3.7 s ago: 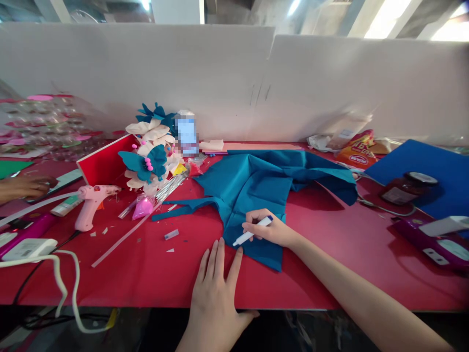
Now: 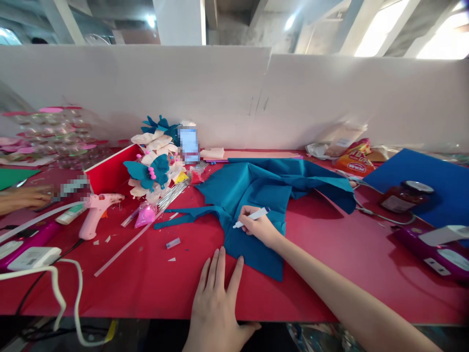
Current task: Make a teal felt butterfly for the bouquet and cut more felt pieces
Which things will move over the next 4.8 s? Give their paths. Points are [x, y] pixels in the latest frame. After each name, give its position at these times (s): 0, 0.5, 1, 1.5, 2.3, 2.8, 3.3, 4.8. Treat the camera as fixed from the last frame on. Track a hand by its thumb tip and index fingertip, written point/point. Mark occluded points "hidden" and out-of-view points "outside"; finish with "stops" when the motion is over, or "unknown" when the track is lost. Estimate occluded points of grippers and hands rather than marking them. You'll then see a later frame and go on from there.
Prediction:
white marker pen with blue end: [251, 218] [251, 220] [253, 219] [285, 203] [256, 228] [266, 212] [251, 220] [266, 216]
right hand: [237, 218]/[242, 223] [236, 215]/[246, 225] [238, 213]/[248, 224] [269, 193]/[262, 196] [244, 219]/[250, 232] [255, 204]/[246, 209] [237, 215]/[248, 226] [251, 209]/[242, 206]

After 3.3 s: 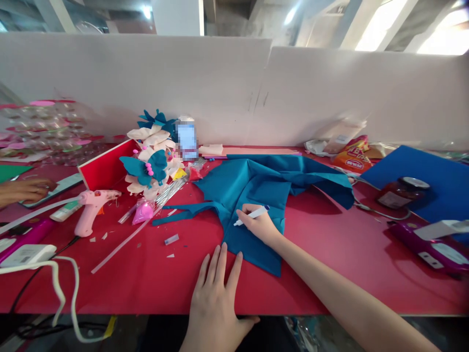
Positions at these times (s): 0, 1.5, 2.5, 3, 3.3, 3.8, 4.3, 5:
white marker pen with blue end: [251, 216] [267, 212] [253, 214] [253, 214] [253, 214] [255, 214] [256, 214] [254, 217]
left hand: [259, 313]/[241, 253] [247, 313]/[241, 253] [258, 316]/[241, 254] [256, 315]/[240, 253] unknown
right hand: [237, 211]/[248, 222] [252, 205]/[242, 202] [242, 210]/[252, 217] [240, 210]/[250, 218] [240, 211]/[252, 217] [243, 210]/[253, 217] [244, 214]/[255, 217] [238, 214]/[238, 221]

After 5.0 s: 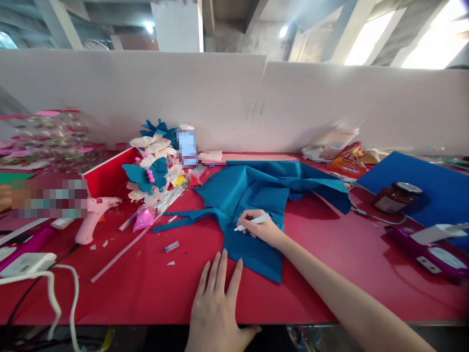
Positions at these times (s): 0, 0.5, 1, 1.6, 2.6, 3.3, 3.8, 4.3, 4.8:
right hand: [237, 220]/[237, 227] [238, 214]/[238, 222] [237, 217]/[238, 224] [240, 218]/[253, 226] [247, 222]/[258, 224] [245, 219]/[256, 225] [246, 218]/[257, 225] [250, 221]/[260, 223] [250, 222]/[262, 224]

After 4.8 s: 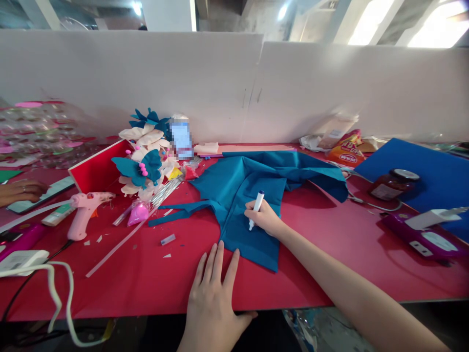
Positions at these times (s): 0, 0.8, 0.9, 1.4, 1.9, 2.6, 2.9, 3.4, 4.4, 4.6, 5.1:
white marker pen with blue end: [256, 210] [272, 223] [271, 223] [268, 223] [269, 222] [283, 228] [287, 253] [268, 219] [271, 220] [293, 216] [286, 236]
left hand: [244, 302]/[237, 250] [244, 302]/[237, 251] [245, 302]/[238, 251] [245, 301]/[237, 251] [244, 302]/[237, 250] [242, 301]/[237, 250] [246, 299]/[236, 250] [252, 302]/[238, 250] [245, 301]/[238, 251] [246, 300]/[237, 250] [257, 303]/[238, 251]
right hand: [246, 213]/[258, 214] [252, 212]/[251, 220] [251, 215]/[256, 222] [251, 215]/[263, 227] [252, 216]/[264, 227] [260, 217]/[257, 221] [266, 234]/[261, 234] [251, 211]/[265, 223] [256, 213]/[269, 224] [273, 204]/[270, 217] [265, 226]/[263, 236]

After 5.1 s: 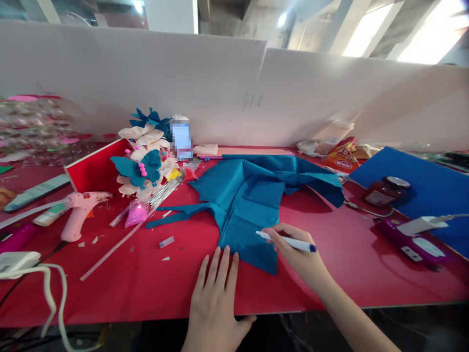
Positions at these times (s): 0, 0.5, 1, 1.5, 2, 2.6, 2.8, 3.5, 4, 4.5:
white marker pen with blue end: [286, 241] [274, 237] [274, 236] [276, 235] [273, 238] [285, 237] [287, 233] [278, 239] [286, 237] [280, 238]
left hand: [256, 307]/[238, 255] [258, 305]/[255, 261] [258, 307]/[255, 263] [258, 305]/[256, 264] [267, 312]/[252, 261] [271, 312]/[253, 261] [268, 309]/[253, 261] [266, 307]/[253, 261] stops
right hand: [266, 230]/[263, 240] [257, 228]/[258, 238] [257, 225]/[271, 242] [259, 224]/[256, 232] [254, 229]/[267, 245] [266, 229]/[279, 243] [270, 221]/[267, 235] [255, 229]/[270, 244] [264, 228]/[280, 241] [258, 227]/[274, 243]

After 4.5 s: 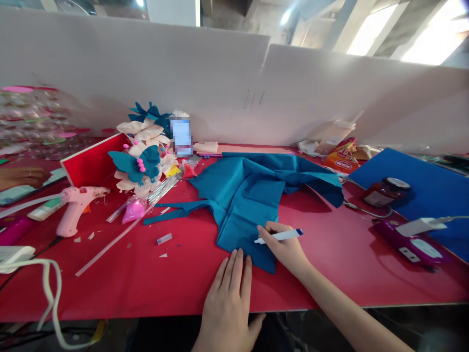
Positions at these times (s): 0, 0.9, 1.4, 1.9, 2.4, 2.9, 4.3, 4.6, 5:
white marker pen with blue end: [279, 237] [285, 234] [290, 239] [292, 256] [290, 256] [295, 261] [285, 242] stops
left hand: [261, 303]/[250, 259] [263, 305]/[250, 259] [262, 306]/[252, 259] [260, 307]/[251, 260] [260, 306]/[251, 260] [261, 307]/[251, 260] [268, 306]/[256, 261] [268, 307]/[262, 264] [270, 306]/[262, 264]
right hand: [257, 225]/[272, 242] [267, 227]/[281, 240] [271, 225]/[264, 230] [273, 238]/[277, 253] [274, 238]/[285, 260] [277, 242]/[289, 263] [262, 234]/[260, 237] [261, 233]/[279, 245] [260, 235]/[277, 248]

